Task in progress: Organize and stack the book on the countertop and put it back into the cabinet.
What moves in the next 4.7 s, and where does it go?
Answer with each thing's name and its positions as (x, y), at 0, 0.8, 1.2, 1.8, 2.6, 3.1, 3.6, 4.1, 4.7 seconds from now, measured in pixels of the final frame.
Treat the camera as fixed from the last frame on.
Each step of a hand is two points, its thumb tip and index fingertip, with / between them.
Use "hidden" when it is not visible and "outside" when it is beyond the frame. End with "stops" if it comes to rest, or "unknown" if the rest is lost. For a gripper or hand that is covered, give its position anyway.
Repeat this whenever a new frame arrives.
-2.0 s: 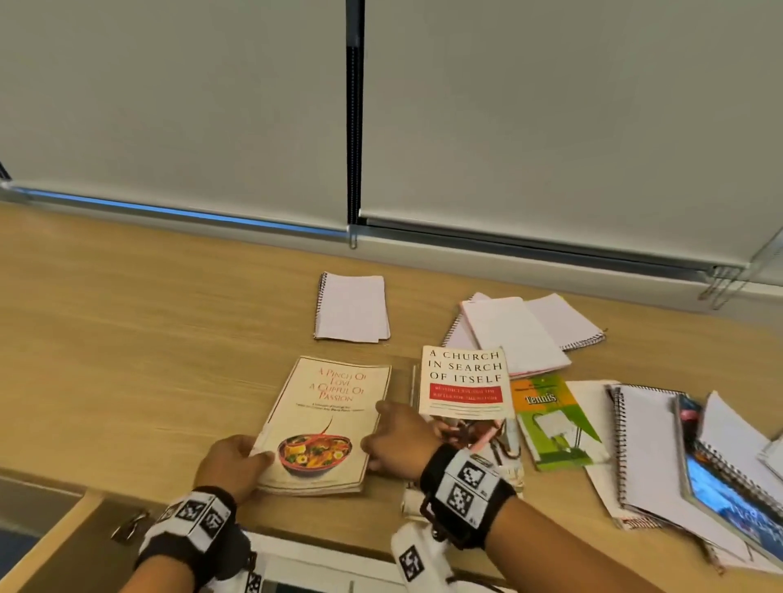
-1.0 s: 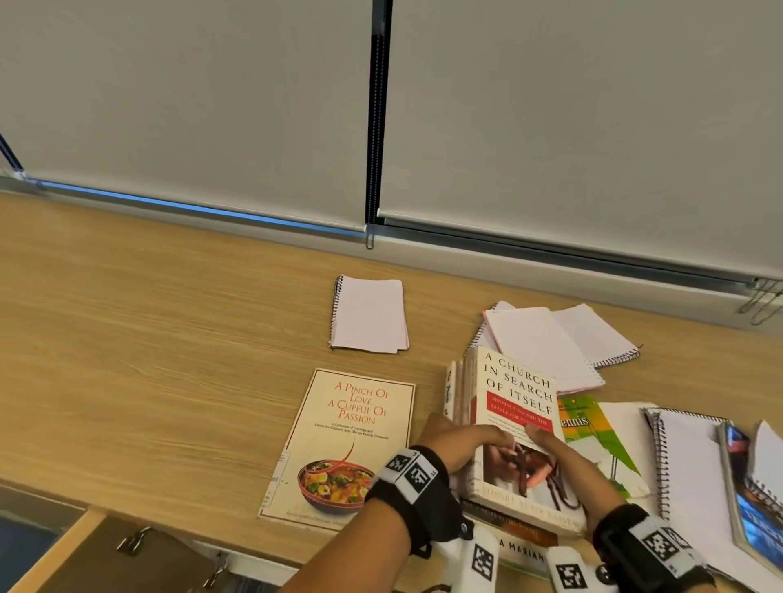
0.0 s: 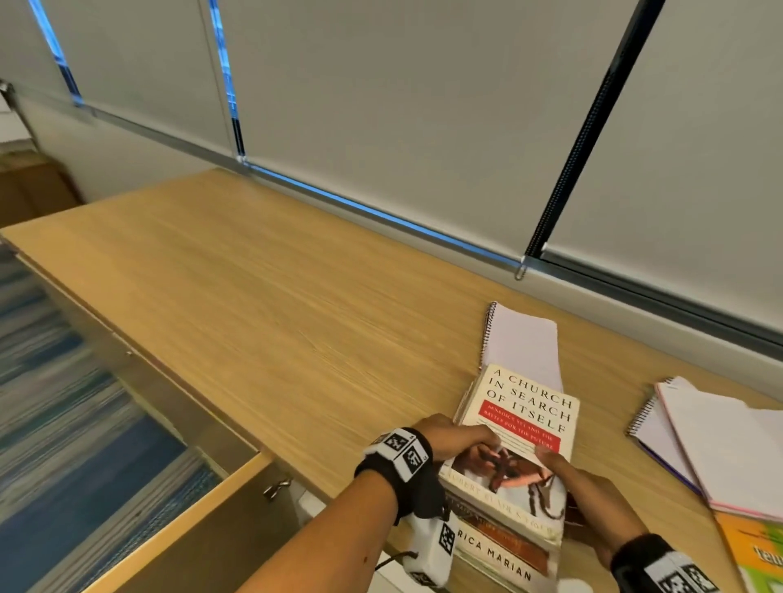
white book 'A Church in Search of Itself': (514, 449) (614, 499) (669, 524) (665, 517) (665, 517) (665, 517) (665, 517) (668, 525) (688, 527)
Viorica Marian book: (499, 554) outside outside stops
left hand: (504, 441)/(477, 455) (606, 501)/(563, 500) (655, 507)/(589, 446) outside outside outside (640, 526)/(571, 488) (661, 538)/(615, 529) (682, 543)/(647, 526)
right hand: (531, 450)/(526, 475) (631, 499)/(625, 523) (720, 549)/(728, 548) outside outside outside outside outside outside

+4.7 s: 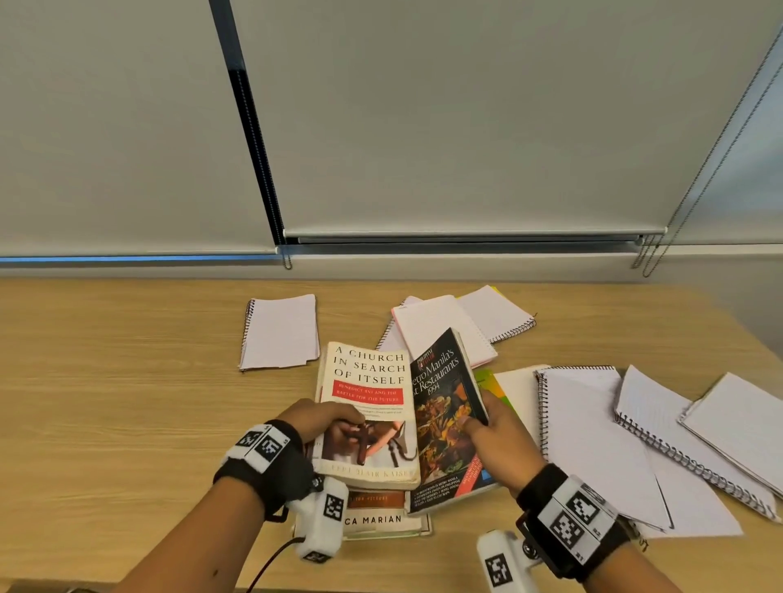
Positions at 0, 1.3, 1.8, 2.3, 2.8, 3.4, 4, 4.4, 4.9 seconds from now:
white book 'A Church in Search of Itself': (366, 413) (195, 344) (269, 366) (340, 414) (353, 424) (346, 449) (346, 449) (346, 449) (343, 464)
black book 'Metro Manila's Best Restaurants': (447, 422) (358, 433) (363, 443) (361, 498) (361, 498) (361, 498) (361, 498) (367, 500) (375, 501)
green and orange Tennis book: (492, 386) (492, 386) (492, 386) (492, 386) (492, 386) (470, 418) (330, 383) (314, 400) (313, 397)
left hand: (361, 428)/(353, 428) (189, 351)/(212, 345) (270, 370)/(287, 372) (337, 412)/(328, 407) (341, 422)/(343, 418) (342, 425)/(338, 409) (316, 392)/(345, 406) (336, 408)/(314, 373) (340, 409)/(334, 407)
right hand: (461, 417)/(449, 403) (380, 444)/(375, 427) (373, 434)/(382, 425) (369, 419)/(369, 411) (374, 424)/(381, 418) (463, 429)/(511, 391) (372, 360)/(376, 342) (375, 378)/(376, 366) (360, 419)/(386, 405)

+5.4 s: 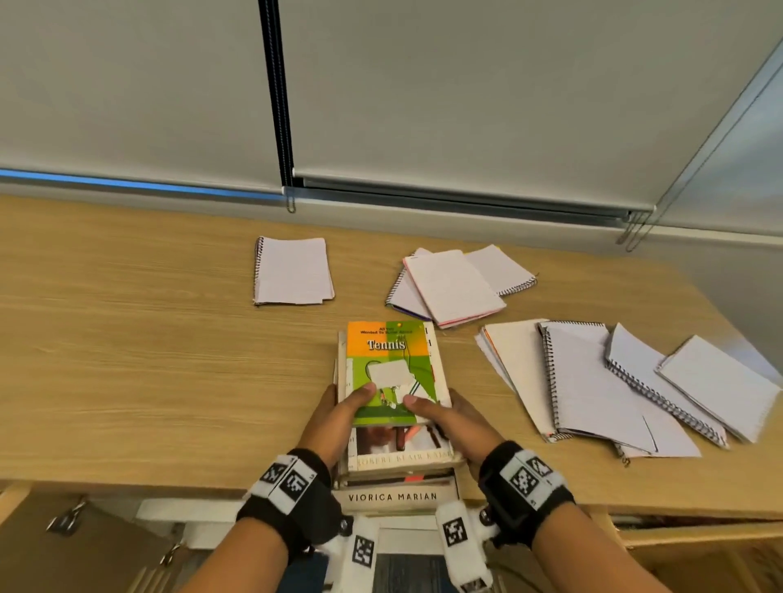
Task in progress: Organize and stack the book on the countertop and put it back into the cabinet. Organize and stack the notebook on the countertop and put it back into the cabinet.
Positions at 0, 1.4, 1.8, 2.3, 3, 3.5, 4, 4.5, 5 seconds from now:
white book 'A Church in Search of Itself': (399, 440) outside (404, 524) (386, 453) hidden hidden hidden hidden hidden
Viorica Marian book: (394, 496) outside (404, 536) (379, 461) hidden hidden hidden hidden hidden
green and orange Tennis book: (389, 372) (421, 592) (403, 469) (380, 426) hidden hidden hidden hidden hidden
blue JF spiral notebook: (292, 270) (292, 270) (292, 270) (292, 270) (292, 270) (292, 270) (287, 263) (292, 273) (273, 280)
left hand: (372, 387)/(367, 380) outside (391, 481)/(378, 489) (379, 489)/(362, 489) outside (313, 331)/(315, 338) (287, 311)/(278, 274) (279, 282)/(287, 306) (235, 276)/(259, 285)
right hand: (402, 399)/(408, 386) outside (411, 491)/(421, 489) (399, 425)/(403, 426) (418, 563)/(417, 589) (327, 323)/(332, 330) (323, 286)/(332, 282) (289, 253)/(302, 258) (249, 318)/(257, 281)

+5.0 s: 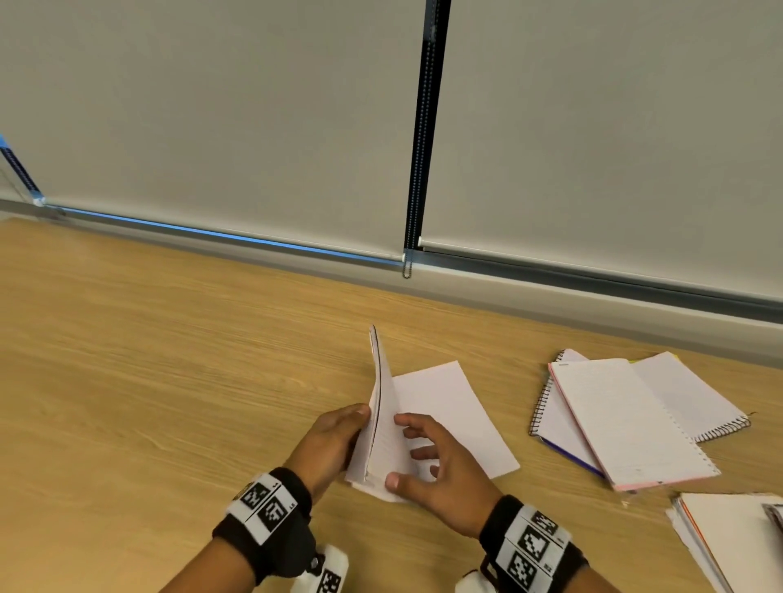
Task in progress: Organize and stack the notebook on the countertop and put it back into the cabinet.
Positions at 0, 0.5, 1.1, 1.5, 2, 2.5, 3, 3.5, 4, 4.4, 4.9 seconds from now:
blue JF spiral notebook: (416, 422) (407, 442) (440, 390) (409, 412) (507, 481) (499, 521) (504, 567) stops
pink spiral notebook: (631, 422) (631, 422) (631, 422) (631, 422) (631, 422) (636, 417) (613, 403) (575, 498) (540, 517) (517, 499) (530, 470)
left hand: (368, 403)/(392, 411) (373, 422)/(387, 428) (401, 411)/(409, 384) (413, 431)/(421, 414) (409, 396)/(420, 378) (425, 453)/(426, 478) (522, 476)/(513, 419) (630, 492)/(592, 396) (553, 498)/(558, 423) (491, 427)/(505, 427) (492, 369)/(492, 375)
right hand: (385, 476)/(394, 416) (390, 456)/(405, 421) (450, 411)/(416, 407) (453, 429)/(411, 410) (530, 416)/(514, 398) (556, 416)/(567, 392) (679, 403)/(679, 388) (567, 403)/(546, 401) (519, 393)/(508, 420) (544, 501)/(538, 391) (549, 464)/(552, 370)

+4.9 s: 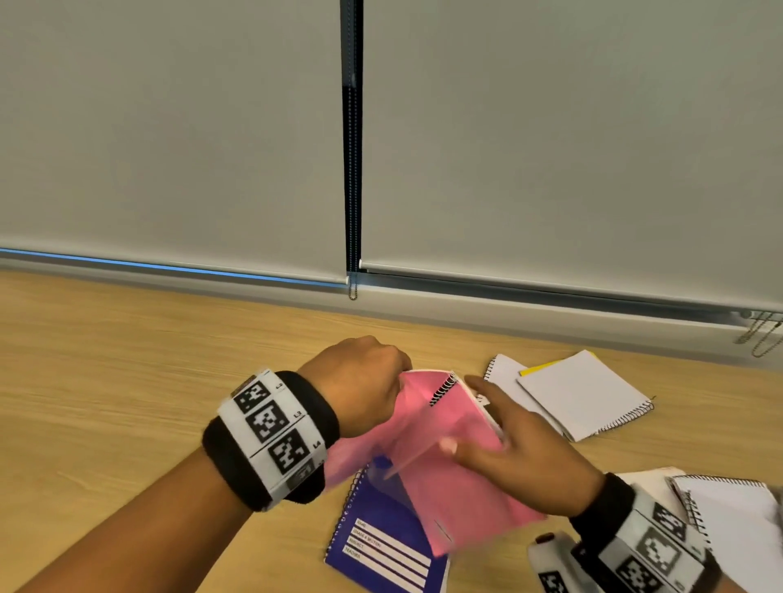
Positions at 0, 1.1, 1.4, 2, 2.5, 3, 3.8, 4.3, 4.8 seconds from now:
pink spiral notebook: (434, 459) (415, 454) (405, 511) (415, 511) (444, 591) stops
blue JF spiral notebook: (511, 381) (511, 381) (511, 381) (511, 381) (529, 402) (519, 417) (426, 456) (418, 495) (418, 507)
left hand: (402, 373)/(406, 379) (374, 399)/(384, 386) (373, 473)/(378, 443) (375, 491)/(358, 463) (442, 464)/(432, 432) (475, 438)/(454, 409) (415, 352)/(422, 367) (374, 470)/(382, 463) (371, 494)/(361, 455)
right hand: (445, 450)/(459, 370) (457, 420)/(462, 387) (438, 524)/(445, 498) (462, 482)/(457, 480) (504, 438)/(498, 405) (495, 425)/(493, 417) (419, 374)/(437, 311) (450, 440)/(449, 433) (425, 472)/(443, 451)

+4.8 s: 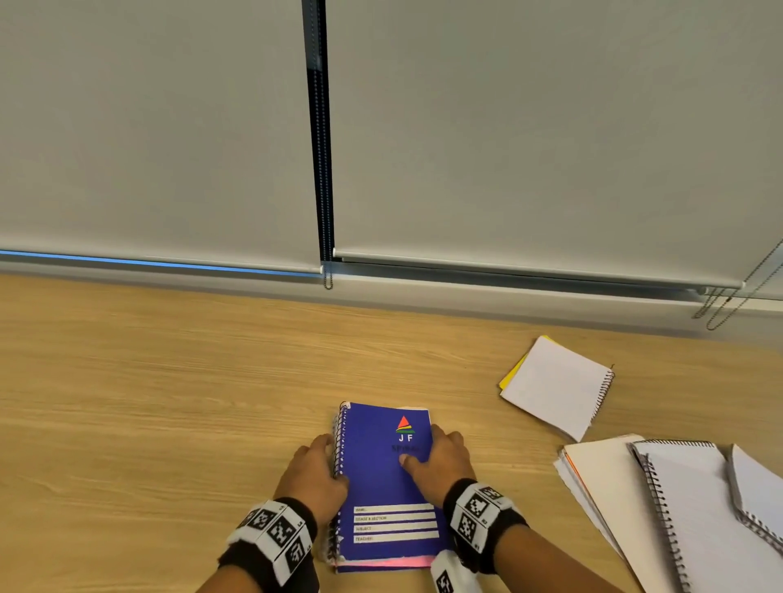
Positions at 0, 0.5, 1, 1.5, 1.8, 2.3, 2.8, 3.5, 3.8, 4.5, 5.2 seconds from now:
pink spiral notebook: (391, 562) (391, 562) (391, 562) (391, 562) (391, 562) (391, 562) (539, 573) hidden hidden hidden hidden
blue JF spiral notebook: (385, 479) (414, 483) (414, 483) (414, 483) (414, 483) (414, 483) (467, 428) hidden hidden hidden hidden
yellow spiral notebook: (557, 386) (561, 379) (539, 362) (509, 397) (407, 431) (399, 478) (515, 488) (690, 537) stops
large blue spiral notebook with lined pages: (712, 520) (712, 520) (712, 520) (712, 520) (712, 520) (712, 520) (712, 520) outside (741, 509) (705, 520) (624, 512)
left hand: (347, 476)/(337, 440) (353, 472)/(335, 432) (406, 392)/(402, 362) (453, 391)/(461, 360) (359, 399)/(370, 385) (355, 453)/(336, 419) (440, 454)/(422, 420) (608, 470)/(604, 460) (603, 429)/(627, 439) (558, 400)/(581, 422) (572, 465)/(569, 468)
right hand: (400, 453)/(418, 432) (553, 420)/(568, 407) (582, 340)/(572, 354) (475, 310)/(469, 284) (436, 410)/(442, 384) (422, 475)/(442, 438) (520, 478)/(527, 449) (766, 458)/(740, 433) (680, 461)/(660, 443) (645, 456)/(642, 414) (578, 473)/(537, 436)

